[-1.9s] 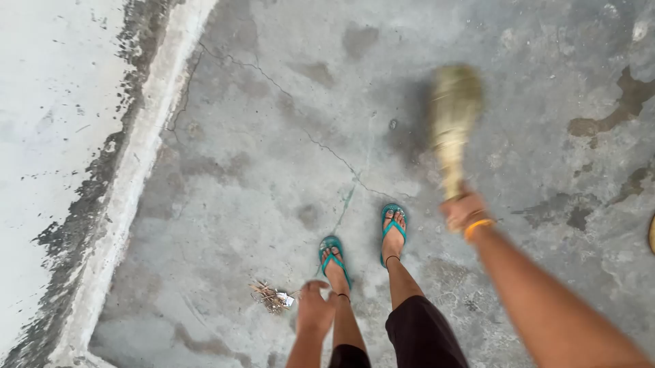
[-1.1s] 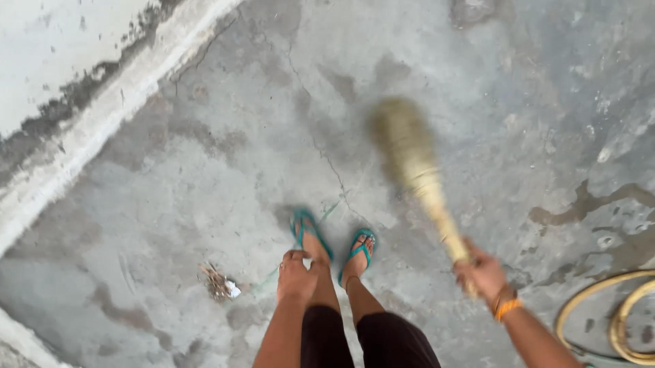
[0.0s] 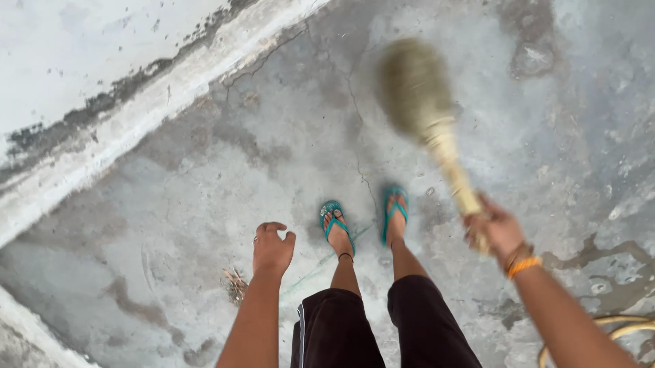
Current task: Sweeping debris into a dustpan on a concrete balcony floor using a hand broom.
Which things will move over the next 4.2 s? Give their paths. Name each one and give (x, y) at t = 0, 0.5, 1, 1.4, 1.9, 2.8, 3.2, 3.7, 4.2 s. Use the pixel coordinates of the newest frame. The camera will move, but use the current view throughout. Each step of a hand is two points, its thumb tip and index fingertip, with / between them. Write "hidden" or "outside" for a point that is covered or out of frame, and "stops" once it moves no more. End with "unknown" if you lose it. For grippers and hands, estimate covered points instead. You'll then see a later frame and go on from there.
straw hand broom: (432, 125) (345, 124) (332, 170) (431, 136) (287, 229) (314, 324) (323, 329) outside outside
left hand: (290, 235)/(284, 229) (311, 232)/(304, 229) (323, 236)/(315, 231) (325, 246)/(314, 241) (315, 268)/(306, 263) outside outside outside outside
right hand: (465, 218)/(476, 192) (379, 206)/(381, 191) (420, 225)/(405, 194) (451, 187)/(452, 181) (374, 256)/(363, 240) outside/(368, 349) outside/(362, 355) outside outside

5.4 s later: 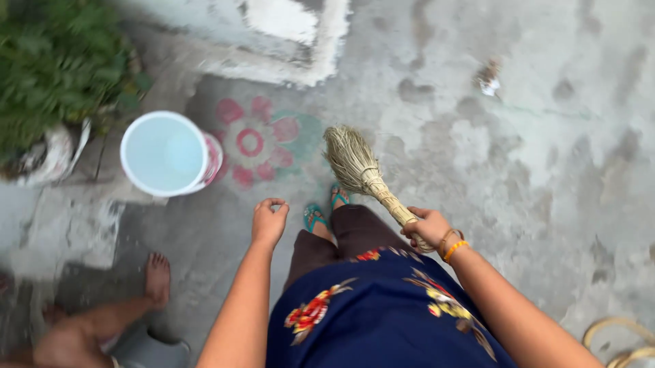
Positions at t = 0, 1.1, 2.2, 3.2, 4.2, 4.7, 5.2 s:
straw hand broom: (366, 177) (355, 225) (387, 286) (394, 282) (373, 259) (434, 203) (430, 219)
left hand: (286, 205)/(281, 203) (255, 226)/(256, 225) (265, 279)/(260, 273) (275, 264)/(269, 258) (281, 165)/(281, 168) (332, 108)/(328, 109) (365, 78)/(360, 80)
right hand: (405, 231)/(404, 210) (379, 275)/(378, 259) (406, 338)/(410, 322) (411, 329)/(415, 315) (384, 314)/(390, 301) (410, 264)/(427, 258) (434, 253)/(434, 258)

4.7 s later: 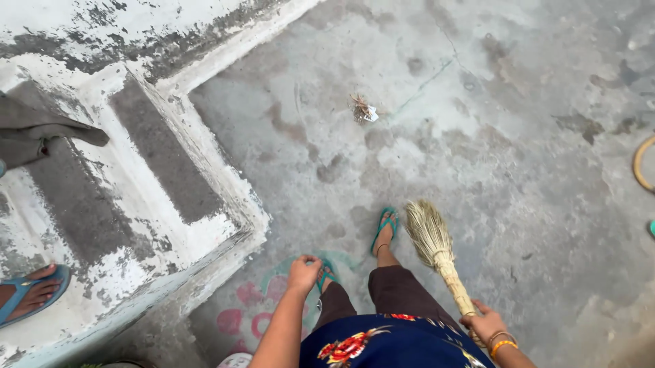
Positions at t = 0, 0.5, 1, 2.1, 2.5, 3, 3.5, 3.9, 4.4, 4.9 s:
straw hand broom: (439, 254) (446, 270) (415, 212) (335, 129) (330, 81) (329, 73) (225, 27) (317, 48) outside (313, 18)
left hand: (318, 262)/(316, 261) (325, 233)/(322, 233) (317, 194)/(314, 195) (272, 157)/(267, 161) (250, 77)/(246, 82) (245, 9)/(243, 14) outside/(207, 0) outside outside outside
right hand: (462, 319)/(469, 299) (470, 296)/(475, 299) (439, 248)/(444, 250) (356, 152)/(359, 153) (345, 111)/(347, 114) (331, 101)/(331, 107) (223, 53)/(231, 61) (296, 69)/(297, 72) (256, 17)/(267, 24) (288, 33)/(297, 48)

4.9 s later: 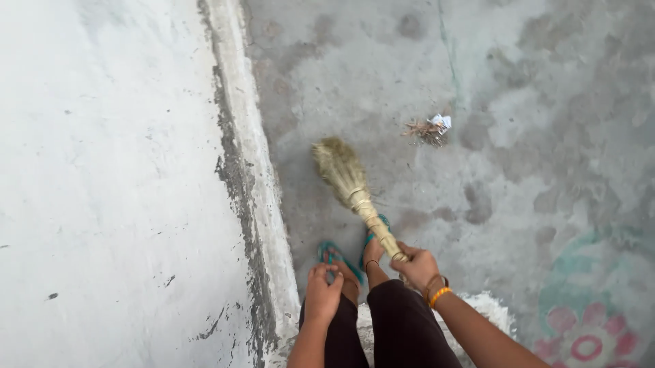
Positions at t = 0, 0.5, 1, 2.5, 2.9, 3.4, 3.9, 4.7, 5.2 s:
straw hand broom: (354, 194) (314, 151) (261, 133) (471, 102) outside (326, 14) outside outside outside
left hand: (340, 274)/(336, 268) (320, 234)/(315, 230) (287, 197)/(283, 195) (283, 101)/(279, 101) (261, 63)/(255, 66) (213, 45)/(209, 48) (273, 5)/(269, 6) outside outside
right hand: (392, 264)/(397, 243) (356, 197)/(358, 183) (310, 183)/(315, 171) (440, 142)/(455, 145) (309, 62)/(318, 56) (341, 65)/(347, 71) (324, 9)/(331, 11) outside outside

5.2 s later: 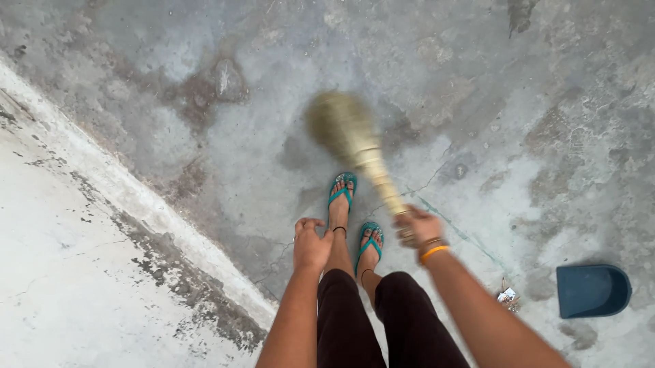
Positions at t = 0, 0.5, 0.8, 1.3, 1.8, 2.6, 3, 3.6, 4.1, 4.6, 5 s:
straw hand broom: (363, 153) (424, 149) (330, 182) (516, 199) (517, 135) (564, 281) (503, 299) (553, 364) (538, 351) outside outside
left hand: (329, 230)/(322, 224) (336, 232)/(330, 226) (349, 232)/(341, 224) (362, 246)/(355, 235) (495, 227)/(487, 213) (486, 325)/(476, 311) outside/(479, 354) outside outside outside outside
right hand: (400, 216)/(401, 205) (430, 231)/(435, 216) (369, 240)/(373, 220) (510, 262)/(505, 262) (533, 219)/(527, 205) (547, 327)/(541, 326) outside/(519, 354) outside outside outside outside

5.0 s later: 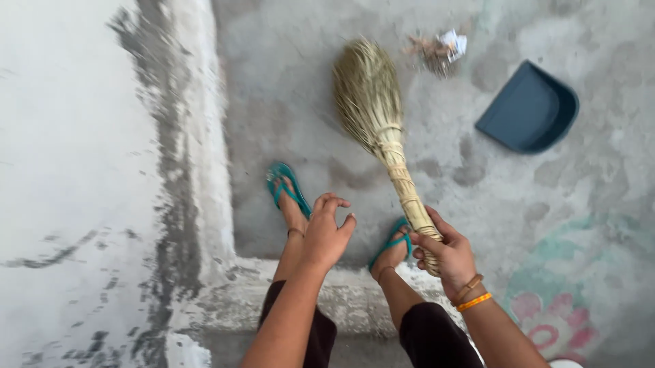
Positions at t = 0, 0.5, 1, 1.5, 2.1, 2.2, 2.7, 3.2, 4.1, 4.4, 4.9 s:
straw hand broom: (386, 138) (390, 165) (403, 158) (420, 175) (430, 150) (431, 149) (398, 174) (378, 153) (394, 165) (447, 143) (386, 181)
left hand: (353, 216)/(345, 206) (364, 207)/(356, 183) (342, 229)/(346, 192) (358, 226)/(354, 190) (365, 220)/(361, 182) (363, 223)/(354, 193) (358, 234)/(352, 202) (349, 219)/(344, 195) (351, 215)/(344, 194) (354, 220)/(351, 197) (340, 217)/(333, 193)
right hand: (416, 240)/(422, 211) (410, 254)/(417, 218) (430, 239)/(431, 209) (449, 214)/(440, 213) (441, 217)/(444, 216) (441, 218)/(444, 213) (447, 261)/(445, 214) (419, 228)/(419, 192) (432, 243)/(434, 206) (455, 221)/(466, 189) (432, 253)/(430, 216)

